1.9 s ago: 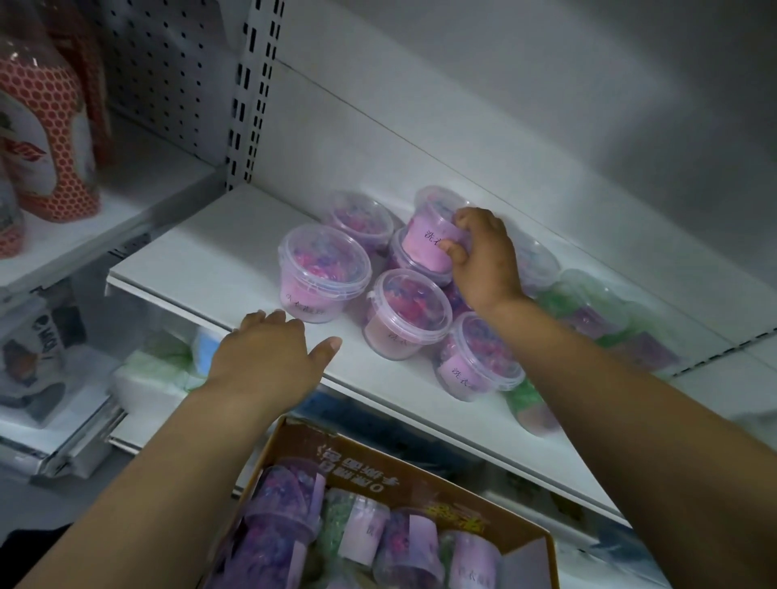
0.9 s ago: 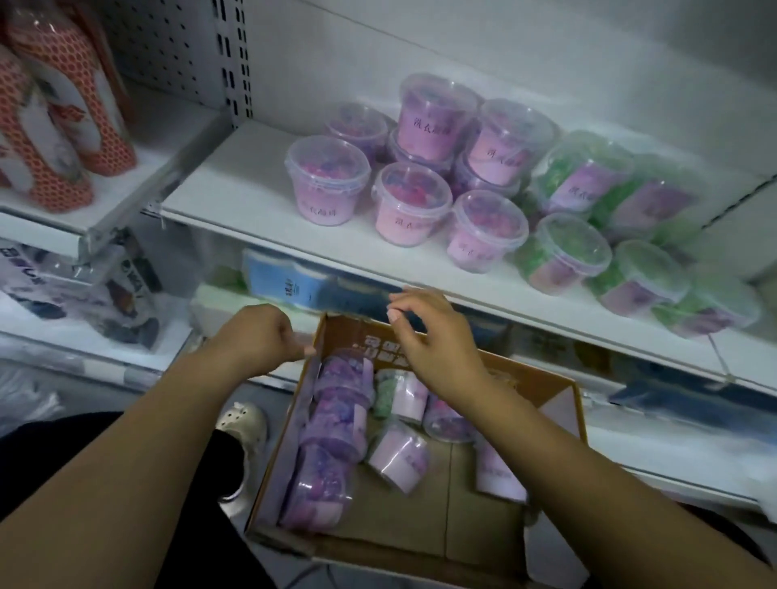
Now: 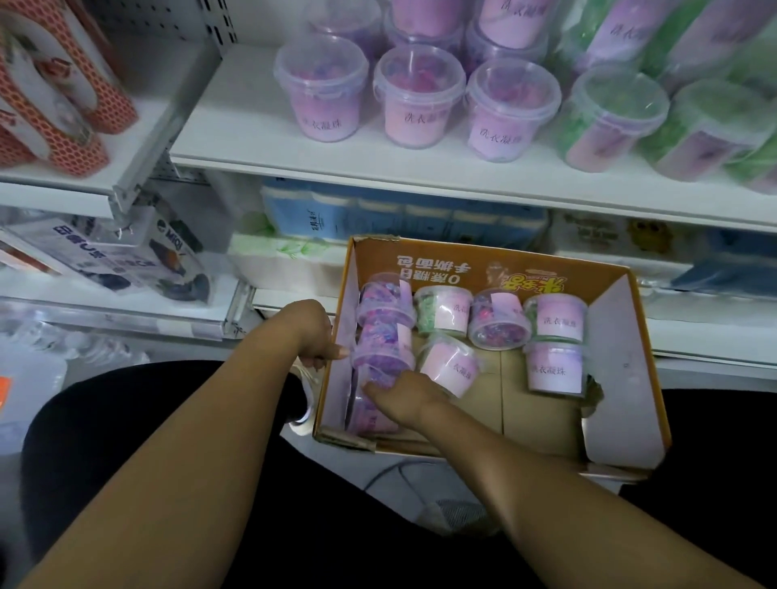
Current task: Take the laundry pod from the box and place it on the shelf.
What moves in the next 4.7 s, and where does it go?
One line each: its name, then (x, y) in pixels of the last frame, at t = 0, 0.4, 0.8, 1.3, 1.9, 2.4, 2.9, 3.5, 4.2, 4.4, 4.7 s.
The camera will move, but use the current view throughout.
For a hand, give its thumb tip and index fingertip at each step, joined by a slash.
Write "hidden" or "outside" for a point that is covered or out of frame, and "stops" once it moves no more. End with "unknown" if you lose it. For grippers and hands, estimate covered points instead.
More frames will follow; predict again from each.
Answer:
purple laundry pod tub: (374, 401) (382, 399) (409, 386) (429, 304) (423, 290) (405, 227) (380, 119) outside outside outside outside
left hand: (351, 352)/(323, 358) (351, 347)/(324, 358) (350, 319)/(322, 329) (428, 336)/(419, 255) (426, 258)/(423, 264) (400, 196)/(379, 200) (299, 127)/(309, 178) (272, 81)/(287, 140) (282, 63)/(299, 138) unknown
right hand: (363, 377)/(387, 381) (374, 390)/(406, 390) (423, 360)/(427, 373) (469, 274)/(440, 306) (460, 264)/(453, 264) (420, 201)/(418, 184) (404, 88)/(406, 89) outside outside outside outside

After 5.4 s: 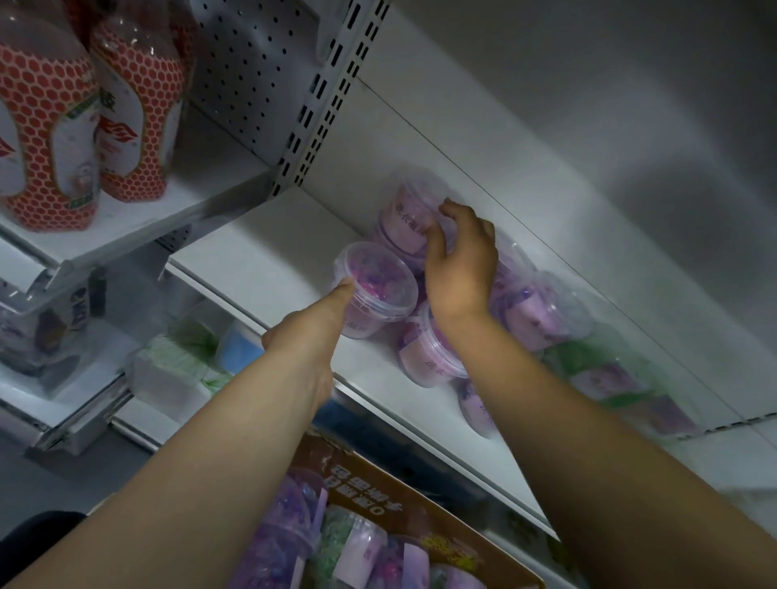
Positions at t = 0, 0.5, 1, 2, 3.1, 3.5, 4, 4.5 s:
purple laundry pod tub: (415, 210) (430, 217) stops
purple laundry pod tub: (270, 561) (270, 561) (270, 561) outside (396, 508) (405, 473) (412, 430) (420, 357)
left hand: (354, 269)/(313, 309) (350, 411)/(296, 420) (278, 507)/(221, 533) (299, 506)/(254, 518) (408, 475)/(372, 508) (419, 455)/(377, 484) (423, 482)/(376, 440) (414, 382)/(366, 362)
right hand: (432, 224)/(440, 208) (427, 401)/(421, 397) (337, 575)/(339, 558) outside (430, 585)/(457, 522) (446, 503)/(451, 477) (464, 446)/(457, 425) (456, 358)/(457, 347)

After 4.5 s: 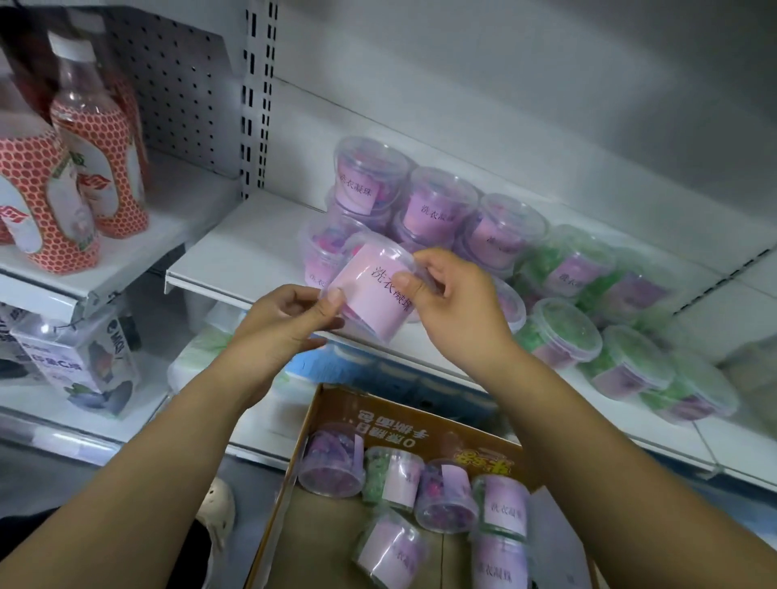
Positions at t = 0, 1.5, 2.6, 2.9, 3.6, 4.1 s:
purple laundry pod tub: (376, 287) (344, 209) stops
green laundry pod tub: (390, 550) (390, 550) (390, 550) (394, 547) (408, 549) (461, 546)
left hand: (350, 290)/(333, 301) (301, 293)/(295, 313) (326, 429)/(285, 443) (313, 449)/(291, 455) (344, 455)/(322, 471) (465, 530)/(438, 511)
right hand: (397, 275)/(399, 268) (336, 216)/(345, 190) (396, 450)/(399, 436) (408, 525)/(408, 512) (431, 532)/(438, 547) (503, 523)/(485, 496)

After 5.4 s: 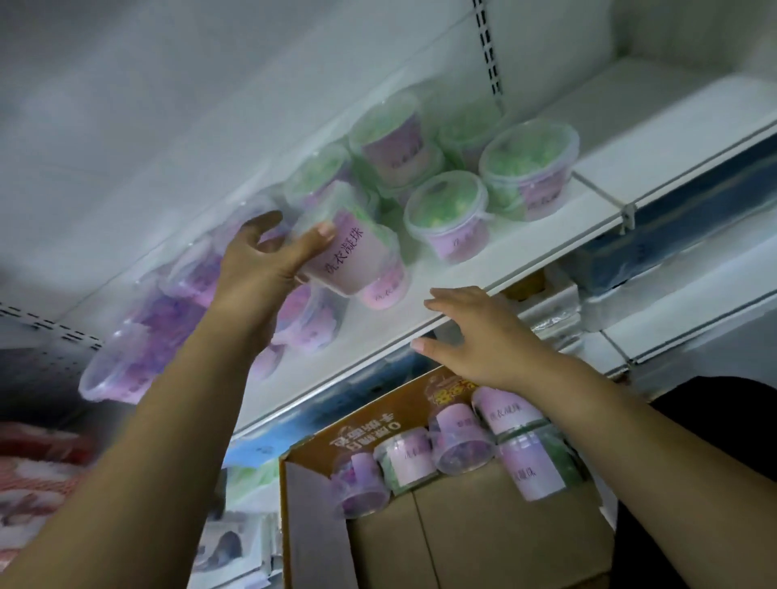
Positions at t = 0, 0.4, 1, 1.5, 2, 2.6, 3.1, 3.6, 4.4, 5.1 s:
green laundry pod tub: (344, 240) (369, 204) (495, 82) (481, 87) (477, 91) (468, 92) stops
green laundry pod tub: (541, 463) (541, 463) (541, 463) (541, 463) (541, 463) (541, 463) (541, 463) (542, 467) (417, 545) (402, 385)
left hand: (329, 218)/(286, 209) (373, 190)/(316, 171) (534, 40)/outside (518, 53)/(447, 36) (517, 55)/(435, 56) (464, 156)/(439, 144) (371, 456)/(351, 454) (355, 563)/(277, 575) (388, 561)/(387, 524) (357, 393)/(357, 358)
right hand: (414, 339)/(424, 295) (449, 305)/(461, 274) (554, 221)/(571, 194) (554, 232)/(570, 207) (554, 239)/(568, 214) (526, 280)/(535, 252) (474, 456)/(477, 425) (523, 465)/(522, 441) (413, 532)/(398, 508) (412, 411)/(414, 378)

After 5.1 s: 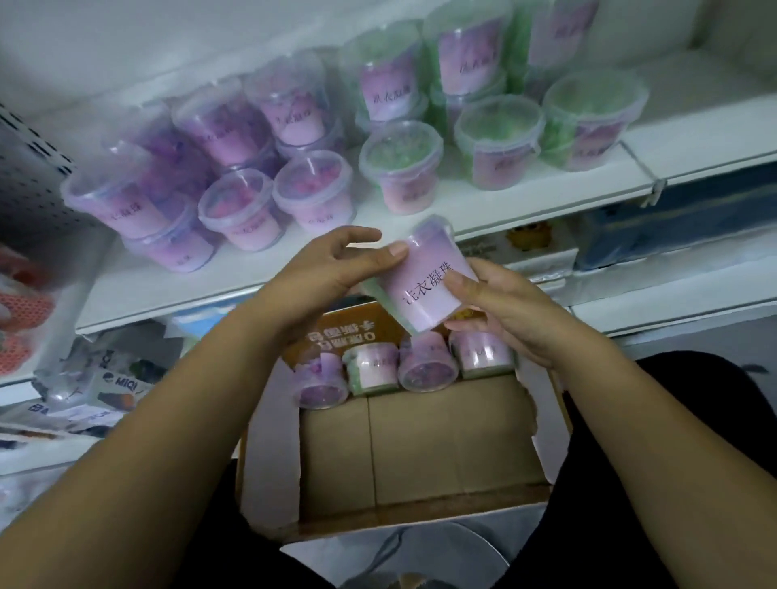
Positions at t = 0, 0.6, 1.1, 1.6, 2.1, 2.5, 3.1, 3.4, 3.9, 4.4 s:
green laundry pod tub: (420, 276) (408, 141) (403, 108) (396, 117) (398, 111) (400, 106) (401, 108) (401, 130) stops
left hand: (402, 251)/(388, 237) (429, 100)/(392, 76) (432, 95)/(392, 38) (415, 115)/(393, 69) (422, 113)/(397, 72) (403, 141)/(373, 102) (393, 122)/(390, 96) (355, 178)/(339, 151) (292, 400)/(232, 398) (303, 411)/(254, 390)
right hand: (447, 282)/(434, 272) (491, 171)/(476, 166) (465, 222)/(479, 195) (462, 226)/(474, 198) (463, 230)/(474, 208) (455, 249)/(454, 234) (430, 259)/(431, 236) (418, 265)/(419, 244) (367, 362)/(366, 329) (382, 394)/(380, 337)

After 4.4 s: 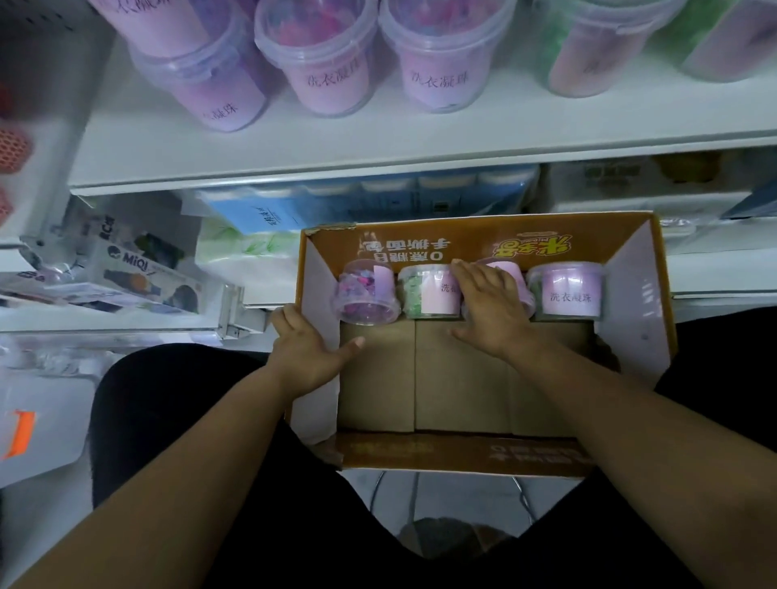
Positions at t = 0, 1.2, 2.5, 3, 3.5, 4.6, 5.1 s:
green laundry pod tub: (431, 291) (455, 302) outside outside outside outside hidden
left hand: (364, 337)/(300, 300) (452, 300)/(447, 286) outside outside outside outside (393, 301)/(319, 297)
right hand: (447, 327)/(455, 261) (504, 359)/(488, 236) outside outside (776, 122)/outside (733, 161)/(740, 124) (542, 326)/(546, 287)

